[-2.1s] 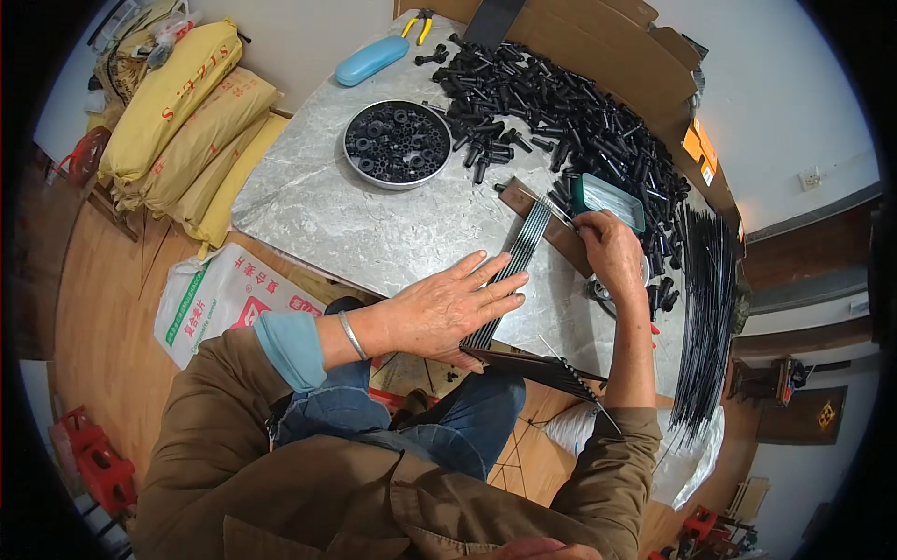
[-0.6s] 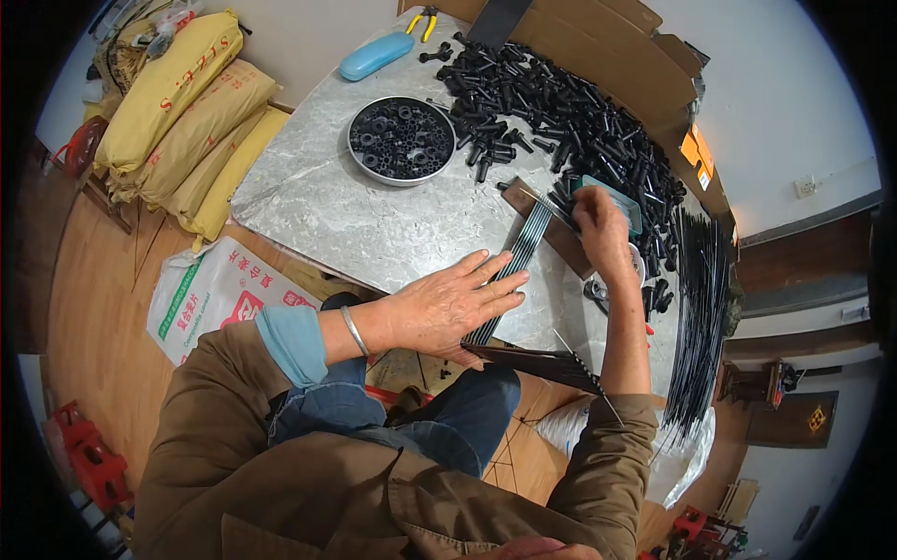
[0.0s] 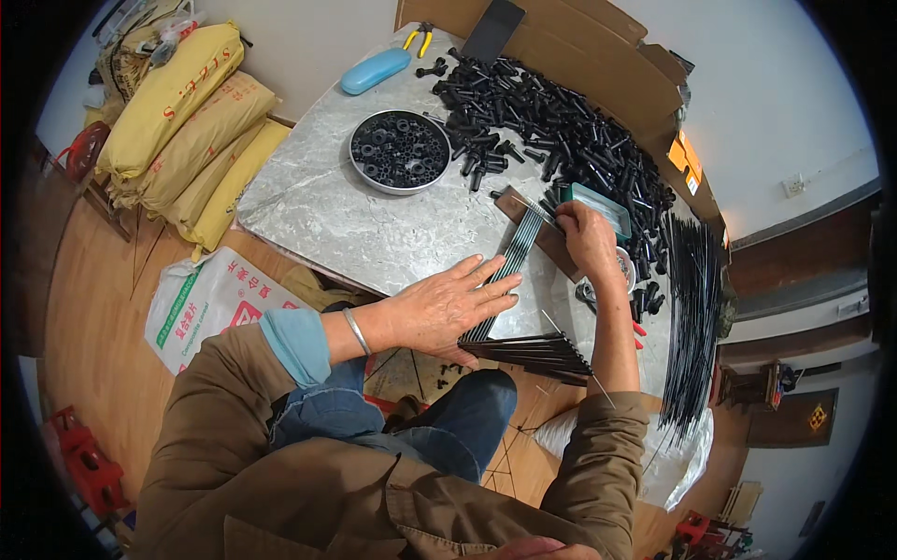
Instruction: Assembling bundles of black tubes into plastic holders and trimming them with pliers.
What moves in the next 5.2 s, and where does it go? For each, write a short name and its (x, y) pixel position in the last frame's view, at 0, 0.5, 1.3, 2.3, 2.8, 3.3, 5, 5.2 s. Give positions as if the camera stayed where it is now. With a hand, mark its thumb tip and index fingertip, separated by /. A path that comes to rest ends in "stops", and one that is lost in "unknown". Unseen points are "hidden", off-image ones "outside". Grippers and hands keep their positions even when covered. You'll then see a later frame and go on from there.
bundle of black umbrella ribs: (486, 316) (468, 327) (431, 348) (445, 331) (431, 370) (504, 462) (439, 464) (444, 453)
right hand: (567, 218)/(566, 214) (566, 229)/(563, 206) (455, 415)/(450, 411) (386, 416)/(383, 402) (382, 453)/(378, 436) (624, 417)/(578, 379) (462, 447)/(452, 420) (472, 419)/(454, 403)

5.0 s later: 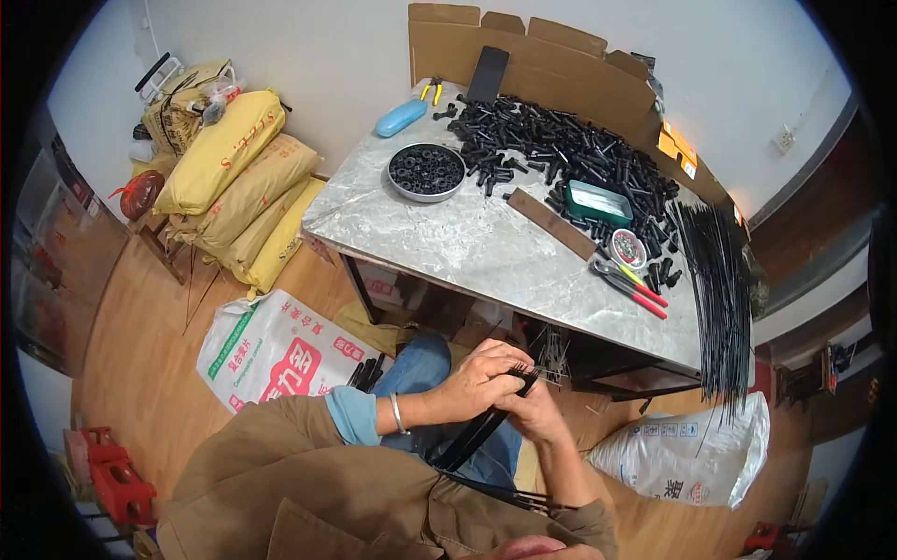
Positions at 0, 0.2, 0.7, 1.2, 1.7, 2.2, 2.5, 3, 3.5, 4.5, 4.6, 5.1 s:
bundle of black umbrella ribs: (476, 431) (482, 422) (505, 398) (503, 402) (498, 406) (469, 418) stops
black plastic holder: hidden hidden hidden (538, 138) (564, 161) (464, 319) (469, 317) (478, 313) (482, 316) (462, 308) (460, 324) (463, 337)
left hand: (519, 385)/(529, 372) (529, 309)/(536, 288) (547, 154)/(546, 152) (539, 146)/(537, 135) (557, 177)/(550, 171) (483, 323)/(482, 331) (487, 329)/(488, 335) (499, 330)/(501, 328) (503, 332)/(503, 329) (489, 333)/(491, 328) (486, 349)/(487, 340) (483, 358)/(486, 348)
right hand: (499, 412)/(490, 391) (506, 384)/(491, 376) (521, 367)/(508, 365) (523, 370)/(510, 365) (521, 371)/(507, 369) (493, 367)/(481, 365) (478, 373)/(469, 369) (488, 373)/(477, 373) (489, 372)/(478, 374) (489, 372)/(487, 366) stops

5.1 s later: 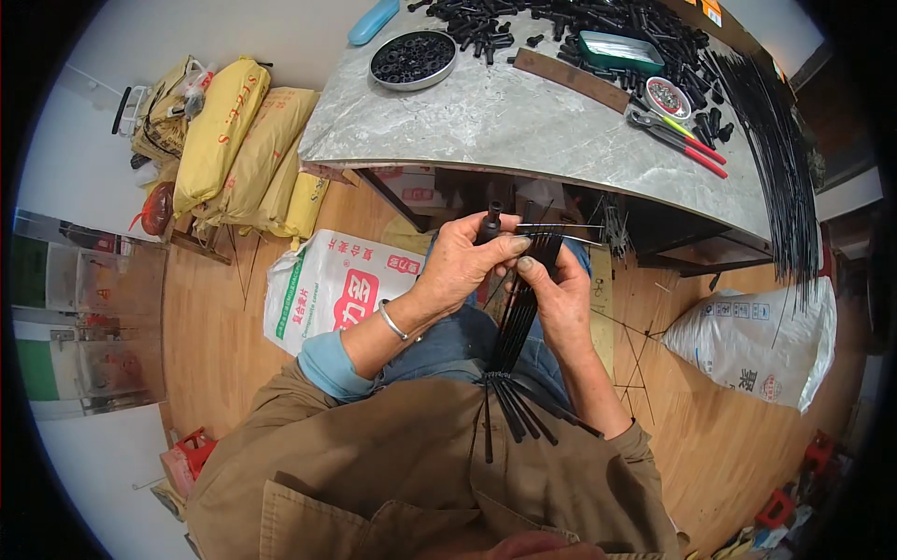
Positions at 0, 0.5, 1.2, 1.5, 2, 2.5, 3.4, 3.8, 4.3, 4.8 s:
thin metal wire: (552, 225) (547, 222) (537, 227) (539, 229) (534, 229) (539, 228) stops
black plastic holder: (492, 223) (488, 214) (485, 220) (482, 228) (496, 166) (530, 183) (536, 184) (535, 185) (533, 191) (533, 194)
left hand: (520, 242)/(522, 230) (517, 232)/(518, 221) (513, 238)/(520, 227) (517, 242)/(517, 234) (487, 140)/(519, 179) (545, 185)/(548, 191) (545, 182)/(558, 181) (539, 183)/(556, 183) (530, 181)/(551, 190) (527, 220)/(529, 207)
right hand: (525, 256)/(520, 246) (514, 257)/(506, 261) (519, 260)/(502, 272) (517, 261)/(513, 254) (506, 254)/(511, 233) (519, 251)/(519, 249) (522, 247)/(525, 245) (525, 245)/(526, 245) (527, 246)/(525, 241) (526, 244)/(521, 239)

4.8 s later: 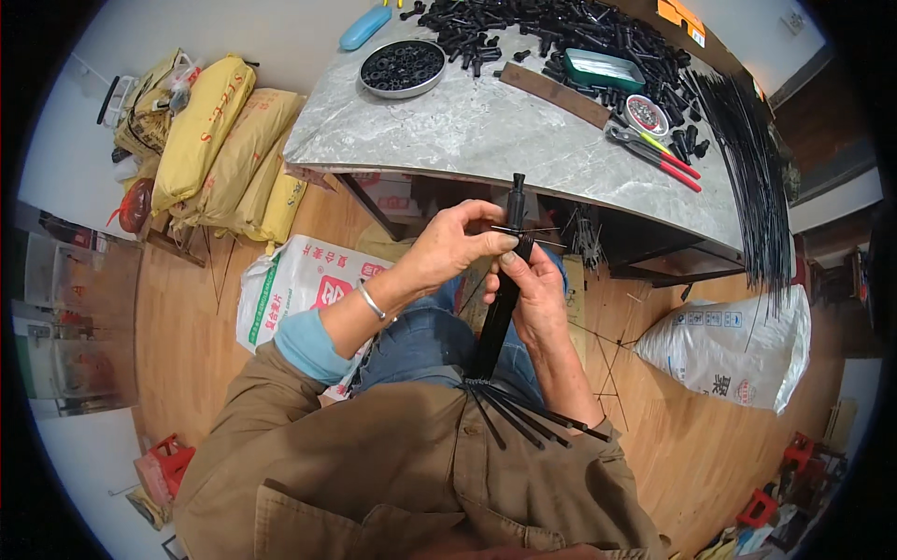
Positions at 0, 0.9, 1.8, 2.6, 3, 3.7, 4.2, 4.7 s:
bundle of black umbrella ribs: (493, 328) (490, 333) (491, 334) (486, 293) (488, 292) (484, 297) stops
thin metal wire: (523, 232) (522, 251) (528, 240) (542, 218) (543, 227) (527, 225) (530, 230) (537, 237)
black plastic holder: (516, 204) (523, 218) (513, 212) (525, 179) (525, 185) (516, 190) (519, 195) (527, 203)
left hand: (510, 229)/(511, 216) (501, 256)/(515, 234) (499, 252)/(518, 228) (518, 217)/(511, 194) (516, 226)/(513, 205) (514, 230)/(512, 221) (517, 233)/(519, 208) (523, 239)/(525, 226)
right hand: (507, 252)/(502, 247) (505, 274)/(497, 272) (499, 263)/(492, 246) (507, 222)/(518, 200) (504, 240)/(516, 246) (493, 249)/(509, 262) (500, 251)/(511, 265) (510, 257)/(518, 266)

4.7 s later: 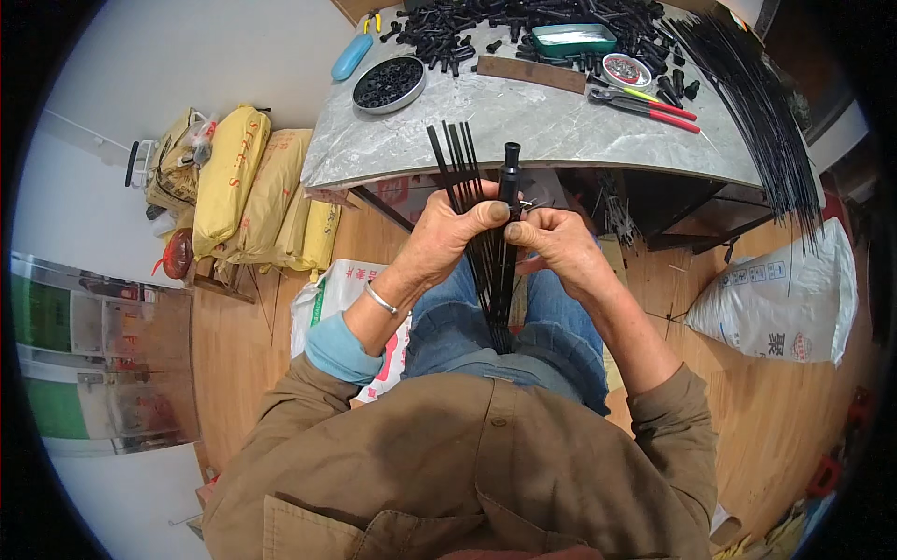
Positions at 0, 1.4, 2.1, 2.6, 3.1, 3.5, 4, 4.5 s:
bundle of black umbrella ribs: (492, 273) (494, 259) (494, 261) (500, 255) (496, 250) (492, 245) (489, 251) (494, 253)
black plastic holder: (510, 175) (503, 157) (507, 159) (512, 160) (502, 162) (491, 153) (497, 154) (509, 154)
red-handled pliers: (645, 106) (645, 106) (645, 106) (645, 106) (633, 105) (634, 117) (579, 220) (574, 247)
left hand: (508, 206)/(513, 197) (498, 175)/(528, 194) (504, 178)/(532, 192) (511, 180)/(534, 191) (501, 183)/(525, 205) (492, 172)/(513, 196) (495, 178)/(520, 195) (508, 180)/(528, 196)
right hand: (506, 229)/(520, 239) (497, 211)/(513, 186) (539, 203)/(538, 215) (545, 193)/(540, 211) (650, 127)/(664, 118) (648, 124)/(659, 121) (613, 244)/(618, 222) (592, 283)/(596, 270)

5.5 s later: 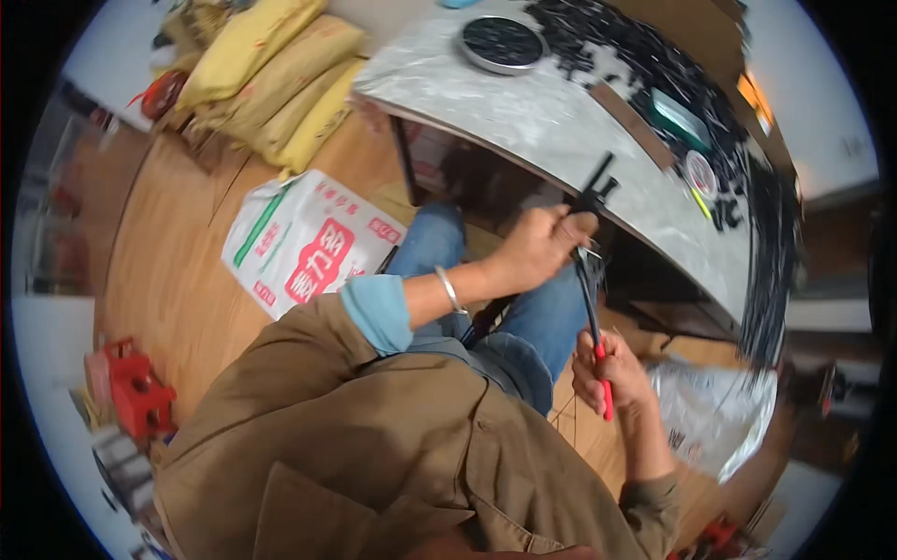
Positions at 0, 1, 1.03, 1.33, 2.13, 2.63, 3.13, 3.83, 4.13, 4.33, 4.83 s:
bundle of black umbrella ribs: (540, 259) (538, 282) (537, 282) (546, 287) (550, 286) (547, 284) (545, 284) (555, 290) (547, 292) (553, 296) (559, 302)
black plastic holder: (597, 199) (606, 211) (605, 209) (616, 221) (616, 216) (611, 217) (606, 210) (609, 234) (607, 226) (610, 236) (625, 243)
red-handled pliers: (594, 325) (599, 333) (603, 332) (634, 328) (671, 304) (630, 330) (644, 325) (631, 361) (629, 358) (635, 365) (636, 363)
left hand: (586, 223)/(581, 242) (596, 230)/(584, 263) (594, 229)/(582, 262) (606, 234)/(593, 269) (611, 243)/(589, 265) (617, 250)/(583, 262) (606, 230)/(594, 255) (617, 280)/(599, 272) (616, 277)/(599, 264) (618, 294)/(602, 274) (615, 261)/(601, 280)
right hand: (586, 359)/(584, 361) (570, 338)/(558, 362) (576, 337)/(564, 361) (604, 346)/(608, 353) (664, 333)/(684, 308) (599, 353)/(612, 339) (616, 342)/(627, 327) (590, 394)/(591, 384) (615, 363)/(599, 357) (597, 392)/(592, 382) (608, 390)/(603, 388)

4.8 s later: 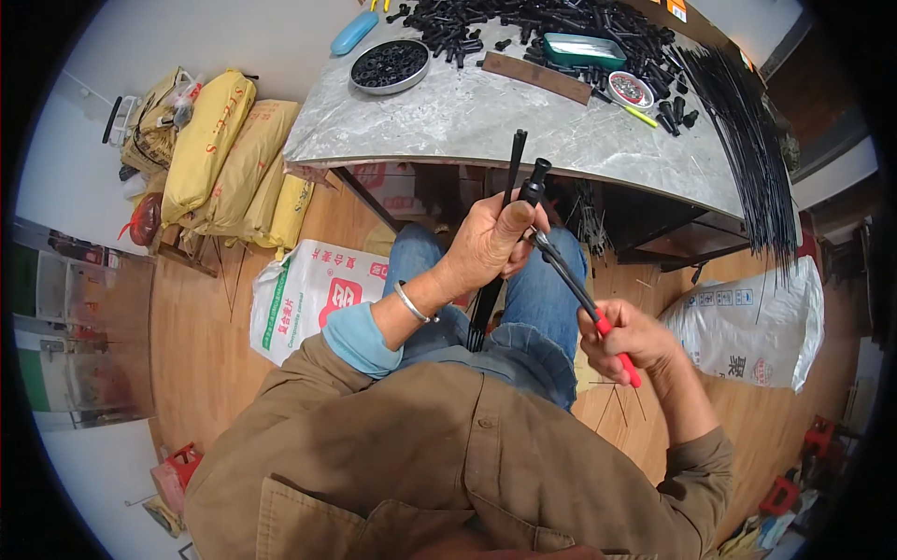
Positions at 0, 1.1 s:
red-handled pliers: (580, 295) (560, 300)
right hand: (594, 337)/(594, 338) (560, 309)/(543, 342)

